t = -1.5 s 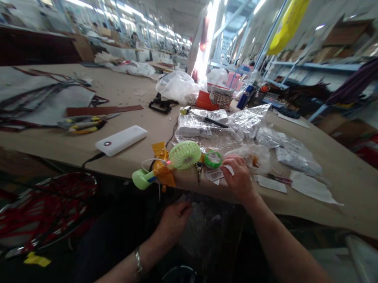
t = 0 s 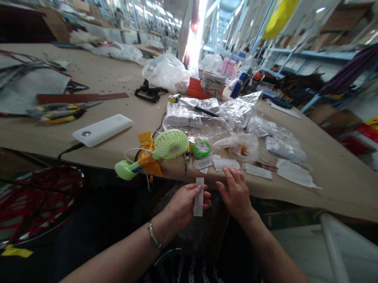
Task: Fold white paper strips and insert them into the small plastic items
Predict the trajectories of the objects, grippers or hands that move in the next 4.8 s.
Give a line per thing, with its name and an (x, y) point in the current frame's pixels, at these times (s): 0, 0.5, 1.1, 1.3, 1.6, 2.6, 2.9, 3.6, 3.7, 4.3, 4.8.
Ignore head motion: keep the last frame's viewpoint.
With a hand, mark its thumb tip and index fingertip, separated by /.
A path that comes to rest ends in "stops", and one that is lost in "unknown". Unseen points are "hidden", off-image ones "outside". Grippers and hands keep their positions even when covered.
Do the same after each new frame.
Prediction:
white paper strip: (199, 197) (201, 200) (201, 202) (201, 202) (201, 202) (193, 201) (195, 211) (193, 214) (192, 213) (184, 210) (184, 185)
white paper strip: (226, 164) (227, 172) (203, 208) hidden hidden hidden hidden hidden hidden hidden hidden
white paper strip: hidden hidden hidden (258, 170) (253, 177) (189, 217) hidden hidden hidden hidden hidden
left hand: (204, 187)/(207, 188) (206, 189)/(210, 191) (208, 191)/(211, 192) (207, 192)/(211, 194) (208, 192)/(210, 194) (200, 195)/(201, 197) (202, 200)/(206, 205) (203, 204)/(203, 209) (202, 204)/(204, 208) (194, 197)/(193, 206) (185, 186)/(189, 190)
right hand: (219, 184)/(220, 169) (229, 182)/(224, 180) (216, 204)/(210, 195) (244, 184)/(252, 171) (254, 185)/(252, 181) (197, 216)/(191, 213) (206, 202)/(203, 189) (198, 204)/(194, 188) (198, 203)/(196, 187) (192, 192)/(194, 194) (188, 183)/(188, 185)

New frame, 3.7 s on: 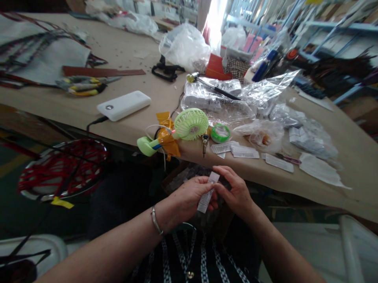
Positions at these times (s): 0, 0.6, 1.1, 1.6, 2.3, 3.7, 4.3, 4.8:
white paper strip: (208, 193) (200, 189) (201, 166) (203, 161) (203, 158) hidden hidden hidden
white paper strip: hidden hidden hidden hidden hidden (218, 169) (216, 180) (218, 179)
white paper strip: hidden hidden hidden hidden hidden (245, 150) (245, 155) (217, 191)
left hand: (219, 185)/(220, 189) (211, 178)/(210, 186) (202, 167)/(205, 171) (200, 160)/(203, 166) (201, 158)/(202, 166) (224, 166)/(227, 167) (223, 170)/(226, 174) (227, 173)/(228, 175)
right hand: (215, 185)/(213, 169) (209, 173)/(210, 176) (205, 164)/(204, 167) (206, 161)/(205, 163) (205, 158)/(205, 161) (224, 183)/(217, 179) (247, 165)/(243, 164) (222, 190)/(216, 191)

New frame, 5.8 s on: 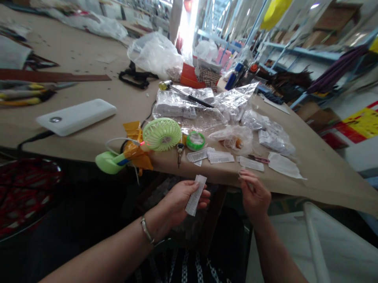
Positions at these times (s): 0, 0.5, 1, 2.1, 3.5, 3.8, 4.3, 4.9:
white paper strip: (196, 195) (190, 191) (190, 198) (187, 203) (177, 180) (177, 176) (178, 172) (178, 171)
white paper strip: (243, 171) (184, 209) hidden hidden hidden hidden hidden hidden
left hand: (202, 184)/(205, 187) (199, 186)/(199, 189) (196, 186)/(200, 190) (199, 194)/(198, 201) (182, 183)/(184, 191) (175, 176)/(180, 179) (174, 172)/(178, 178) (175, 170)/(178, 177)
right hand: (241, 182)/(239, 179) (194, 208)/(188, 209) (200, 199)/(200, 188) (196, 193)/(193, 180) (182, 178)/(183, 180) (180, 174)/(181, 177) (181, 172)/(182, 175) (181, 171)/(181, 174)

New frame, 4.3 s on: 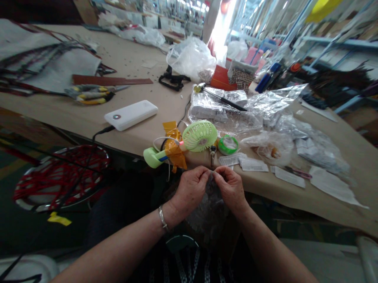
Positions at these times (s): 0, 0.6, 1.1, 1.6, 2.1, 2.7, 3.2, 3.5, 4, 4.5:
white paper strip: hidden hidden hidden (230, 171) (226, 191) (226, 195) (228, 193) (224, 198) (224, 199) (220, 194)
white paper strip: hidden hidden hidden hidden (257, 163) (248, 180) (226, 208) hidden hidden hidden
white paper strip: hidden hidden hidden hidden hidden hidden (297, 176) (297, 176) (291, 184) (221, 212)
left hand: (209, 173)/(212, 179) (209, 171)/(212, 178) (204, 183)/(208, 182) (221, 186)/(223, 192) (234, 182)/(237, 184) (234, 184)/(236, 187) (237, 188)/(235, 189) (232, 187)/(233, 189) (232, 188)/(234, 191) (227, 188)/(225, 190)
right hand: (214, 174)/(215, 177) (215, 172)/(214, 175) (228, 173)/(229, 162) (235, 176)/(230, 175) (244, 186)/(244, 173) (250, 190)/(244, 188) (229, 206)/(222, 206) (270, 185)/(286, 171) (284, 193)/(281, 188) (223, 208)/(216, 208)

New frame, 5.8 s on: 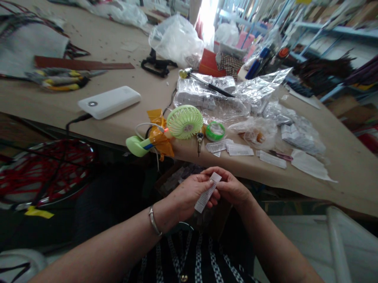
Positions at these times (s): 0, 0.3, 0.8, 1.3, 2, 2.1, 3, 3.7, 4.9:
white paper strip: (207, 192) (205, 194) (205, 189) (200, 189) (198, 163) (198, 161) (198, 158) hidden hidden
left hand: (217, 182)/(220, 186) (217, 179)/(218, 185) (218, 184)/(216, 186) (210, 176)/(210, 185) (196, 164)/(200, 167) (195, 162)/(200, 166) (194, 158)/(197, 165) (184, 167)/(188, 164) (216, 171)/(217, 175)
right hand: (216, 184)/(208, 174) (213, 175)/(213, 178) (210, 180)/(208, 166) (210, 173)/(209, 174) (200, 161)/(200, 163) (200, 161)/(200, 163) (201, 158)/(200, 160) (220, 137)/(218, 130) (221, 159)/(219, 161)

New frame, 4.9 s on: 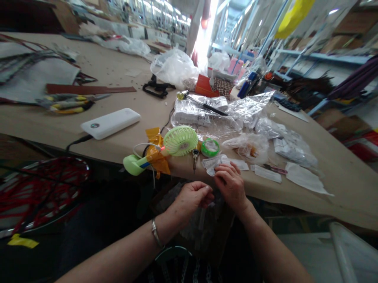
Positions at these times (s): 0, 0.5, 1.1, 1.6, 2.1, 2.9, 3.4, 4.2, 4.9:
white paper strip: (211, 171) (211, 169) (217, 174) (213, 201) (213, 203) (209, 207) (208, 208) (205, 204) (204, 216)
white paper strip: hidden hidden hidden (236, 164) (237, 179) hidden hidden hidden hidden
white paper strip: hidden hidden hidden hidden hidden (270, 174) (265, 179) (200, 222) hidden
left hand: (212, 189)/(213, 193) (212, 190)/(213, 195) (212, 178)/(221, 186) (221, 189)/(223, 192) (218, 192)/(222, 195) (216, 194)/(219, 196) (216, 196)/(218, 198) (213, 196)/(211, 199) (217, 204)/(217, 213)
right hand: (217, 175)/(215, 178) (216, 174)/(214, 176) (221, 183)/(217, 181) (230, 182)/(231, 169) (238, 188)/(234, 186) (235, 201)/(235, 186) (267, 188)/(262, 185) (208, 220)/(202, 221) (211, 199)/(212, 201)

